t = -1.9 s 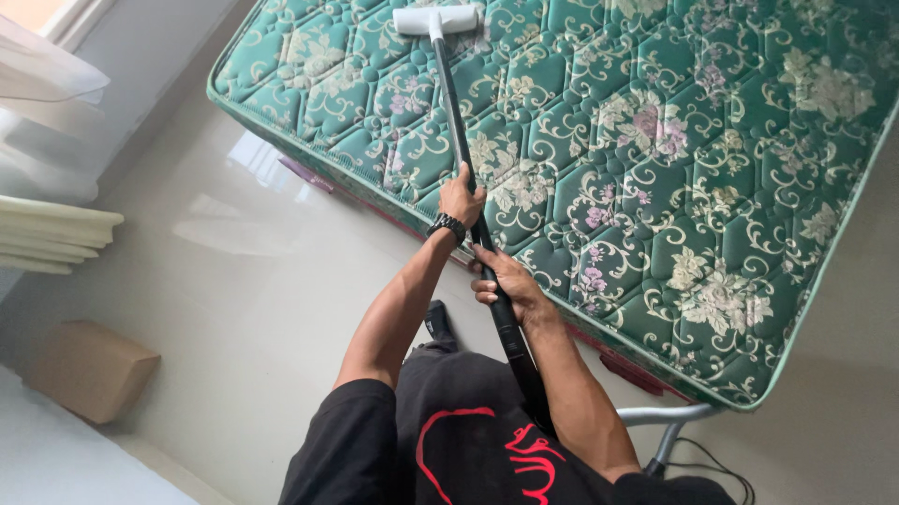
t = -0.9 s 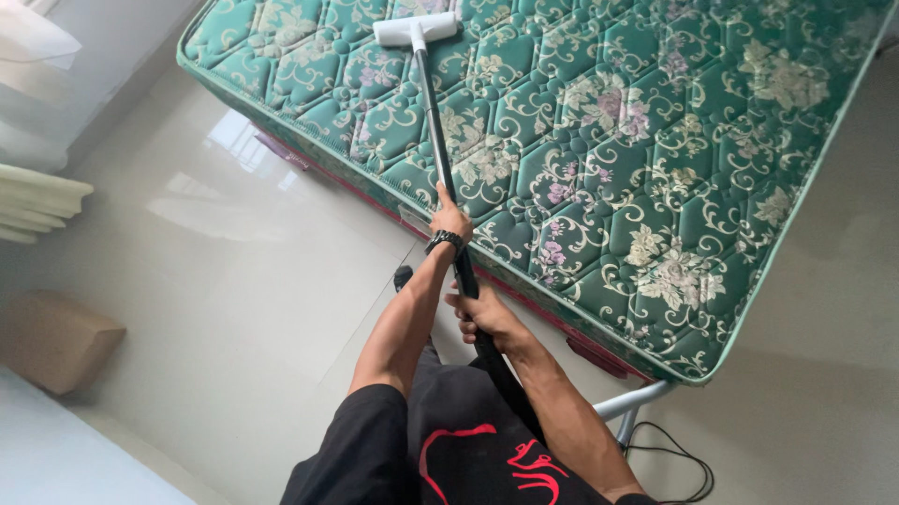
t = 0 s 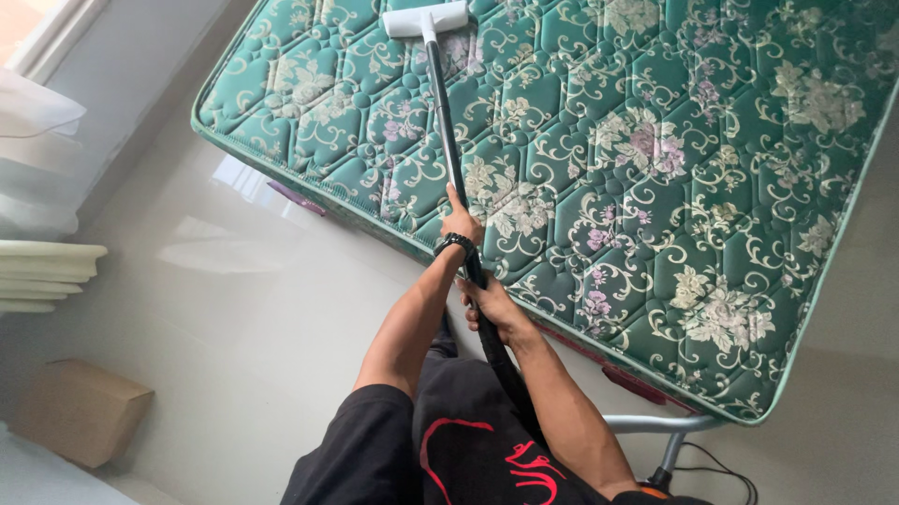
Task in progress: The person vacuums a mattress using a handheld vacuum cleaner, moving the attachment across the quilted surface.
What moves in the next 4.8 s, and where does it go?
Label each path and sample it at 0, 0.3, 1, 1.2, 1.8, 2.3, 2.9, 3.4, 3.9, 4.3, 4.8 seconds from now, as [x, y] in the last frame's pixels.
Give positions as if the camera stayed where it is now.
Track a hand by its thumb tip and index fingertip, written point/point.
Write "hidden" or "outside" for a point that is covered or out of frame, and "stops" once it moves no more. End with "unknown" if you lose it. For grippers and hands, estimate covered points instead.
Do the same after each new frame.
black vacuum wand with white nozzle: [459, 189] [464, 199] [501, 284] [500, 277] [477, 206] [453, 160] [472, 192] [501, 235] [502, 210] [485, 151] [467, 121]
left hand: [472, 219]/[442, 184] [482, 219]/[446, 187] [513, 267]/[491, 247] [501, 248]/[495, 247] [481, 186]/[474, 186] [459, 139]/[454, 144] [480, 173]/[467, 160] [507, 215]/[488, 197] [507, 190]/[490, 176] [494, 139]/[482, 138] [480, 108]/[468, 107]
right hand: [456, 281]/[466, 280] [474, 282]/[474, 292] [528, 371]/[519, 349] [539, 351]/[518, 358] [521, 254]/[490, 263] [468, 213]/[461, 218] [490, 252]/[481, 242] [525, 306]/[515, 292] [530, 271]/[514, 262] [504, 205]/[483, 212] [482, 167]/[465, 176]

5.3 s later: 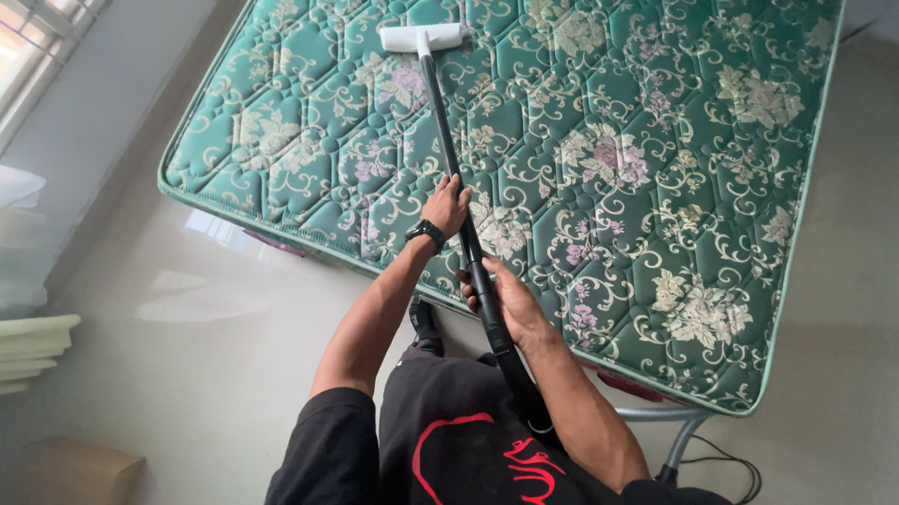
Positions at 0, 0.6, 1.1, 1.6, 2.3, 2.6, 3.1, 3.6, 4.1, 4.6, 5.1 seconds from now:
black vacuum wand with white nozzle: [461, 199] [486, 220] [480, 166] [466, 121] [494, 165] [509, 192] [496, 174] [471, 113] [469, 94] [514, 146] [535, 180]
left hand: [468, 190]/[454, 176] [490, 216]/[476, 201] [475, 160]/[474, 145] [460, 130]/[474, 109] [488, 174]/[501, 161] [505, 203]/[517, 186] [490, 184]/[503, 168] [469, 128]/[480, 117] [462, 111]/[477, 97] [505, 156]/[519, 144] [525, 188]/[538, 175]
right hand: [487, 257]/[469, 261] [519, 286]/[503, 285] [465, 225]/[501, 198] [468, 178]/[479, 129] [501, 230]/[514, 183] [519, 260]/[532, 218] [503, 236]/[515, 201] [471, 164]/[487, 132] [465, 137]/[482, 108] [521, 196]/[533, 166] [546, 239]/[557, 205]

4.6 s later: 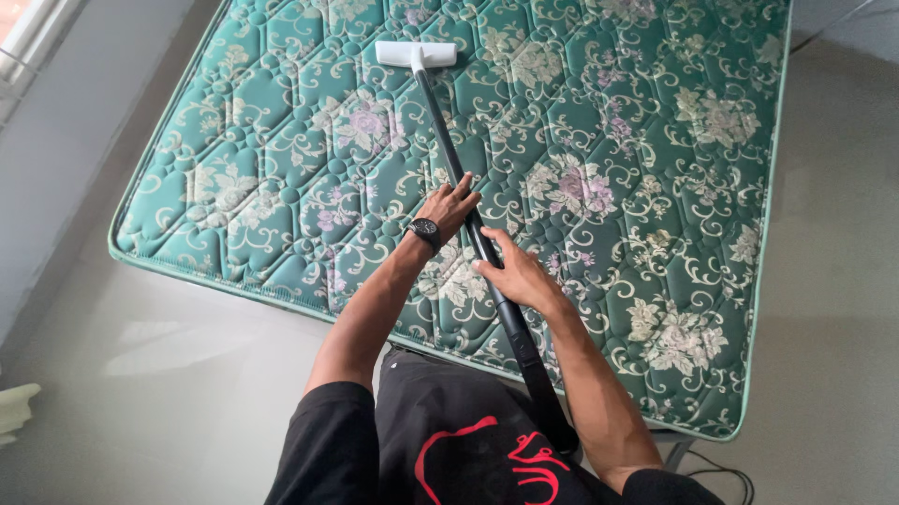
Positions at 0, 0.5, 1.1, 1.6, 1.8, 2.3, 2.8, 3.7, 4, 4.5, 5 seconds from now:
black vacuum wand with white nozzle: [468, 205] [492, 239] [462, 196] [430, 156] [428, 157] [443, 189] [482, 246] [458, 175] [445, 147] [451, 151] [482, 202]
left hand: [463, 209]/[475, 196] [485, 241]/[497, 228] [457, 204]/[471, 192] [428, 170]/[441, 159] [427, 172]/[440, 161] [435, 200]/[452, 184] [479, 255]/[492, 240] [456, 188]/[469, 177] [442, 163]/[457, 151] [450, 166]/[463, 145] [476, 221]/[490, 196]
right hand: [476, 265]/[487, 229] [504, 308]/[514, 268] [463, 258]/[478, 223] [415, 220]/[443, 176] [429, 224]/[430, 180] [450, 261]/[442, 217] [488, 334]/[491, 283] [452, 243]/[464, 198] [437, 205]/[446, 161] [445, 204]/[454, 162] [487, 268]/[495, 223]

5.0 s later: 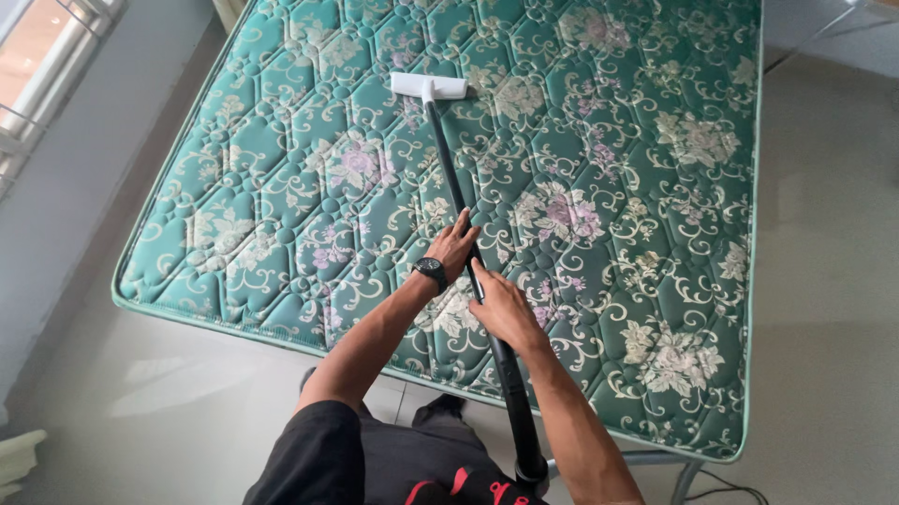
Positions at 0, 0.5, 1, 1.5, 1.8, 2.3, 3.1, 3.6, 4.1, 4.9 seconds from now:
black vacuum wand with white nozzle: [468, 236] [471, 226] [459, 161] [431, 90] [416, 57] [417, 64] [437, 65] [462, 68] [487, 89] [439, 55]
left hand: [465, 252]/[477, 228] [466, 229]/[477, 208] [458, 173]/[468, 156] [437, 121]/[447, 101] [423, 96]/[434, 75] [415, 91]/[428, 73] [435, 91]/[446, 72] [462, 91]/[470, 76] [492, 125]/[493, 109] [446, 85]/[452, 74]
right hand: [474, 302]/[480, 258] [476, 281]/[477, 235] [457, 208]/[463, 166] [433, 135]/[434, 95] [412, 98]/[414, 58] [411, 97]/[416, 60] [440, 108]/[445, 64] [479, 109]/[481, 69] [513, 135]/[520, 98] [448, 93]/[454, 55]

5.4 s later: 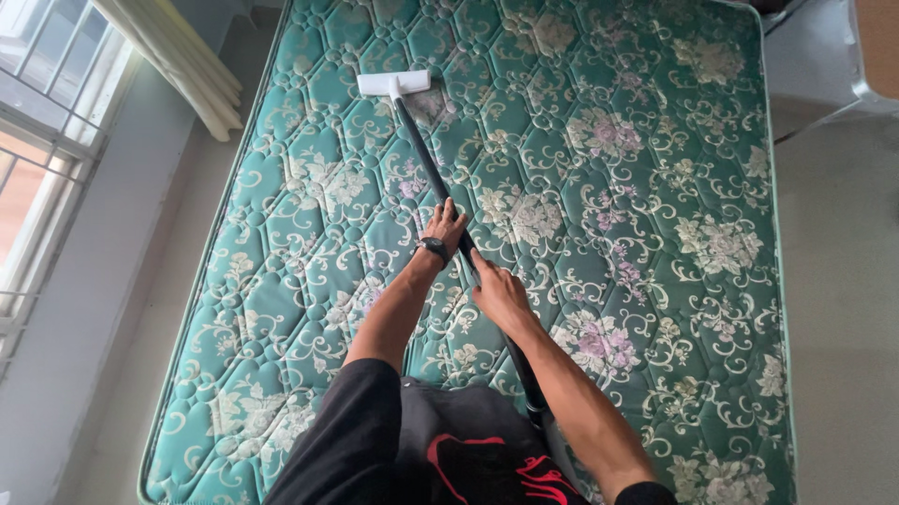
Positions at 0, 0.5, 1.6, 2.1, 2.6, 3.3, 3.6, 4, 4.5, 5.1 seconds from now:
black vacuum wand with white nozzle: [455, 222] [492, 262] [462, 227] [466, 228] [491, 279] [507, 267] [487, 239] [460, 196] [445, 163] [474, 203]
left hand: [457, 231]/[466, 215] [493, 275]/[502, 259] [462, 235]/[471, 221] [464, 237]/[475, 219] [486, 301]/[501, 275] [497, 281]/[508, 258] [481, 250]/[491, 233] [460, 211]/[471, 193] [449, 179]/[462, 162] [476, 219]/[489, 203]
right hand: [478, 290]/[477, 247] [520, 341]/[527, 297] [479, 297]/[482, 254] [486, 295]/[488, 255] [518, 362]/[525, 316] [545, 342]/[543, 301] [517, 309]/[516, 270] [481, 256]/[480, 217] [459, 218]/[461, 180] [498, 265]/[502, 225]

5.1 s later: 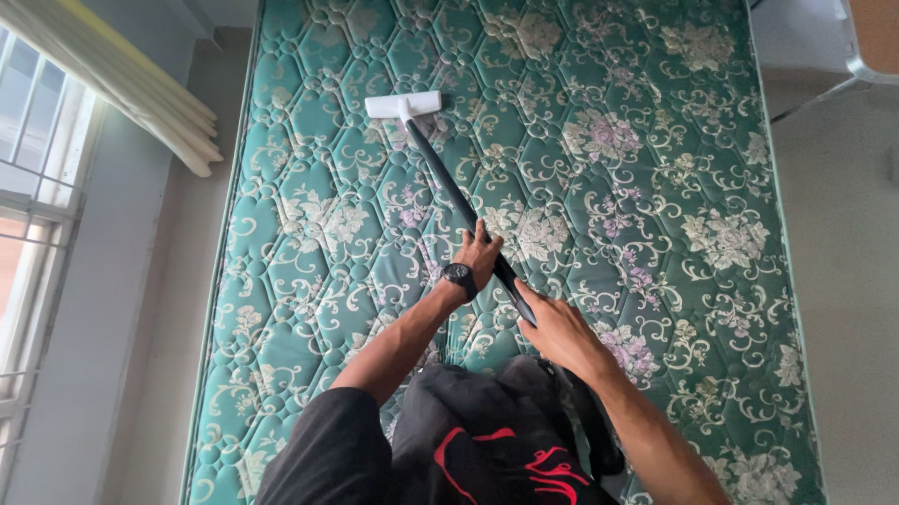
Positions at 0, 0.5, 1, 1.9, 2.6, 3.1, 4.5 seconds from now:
black vacuum wand with white nozzle: [489, 247] [516, 241] [523, 204] [546, 213] [527, 196] [494, 167] [522, 192]
left hand: [489, 256]/[500, 238] [512, 256]/[523, 235] [512, 213]/[522, 195] [518, 223]/[529, 195] [518, 209]/[523, 190] [496, 183]/[500, 169] [515, 209]/[524, 193]
right hand: [526, 321]/[524, 277] [560, 318]/[557, 274] [571, 265]/[562, 227] [615, 287]/[606, 245] [582, 262]/[575, 222] [523, 214]/[518, 179] [567, 249]/[562, 212]

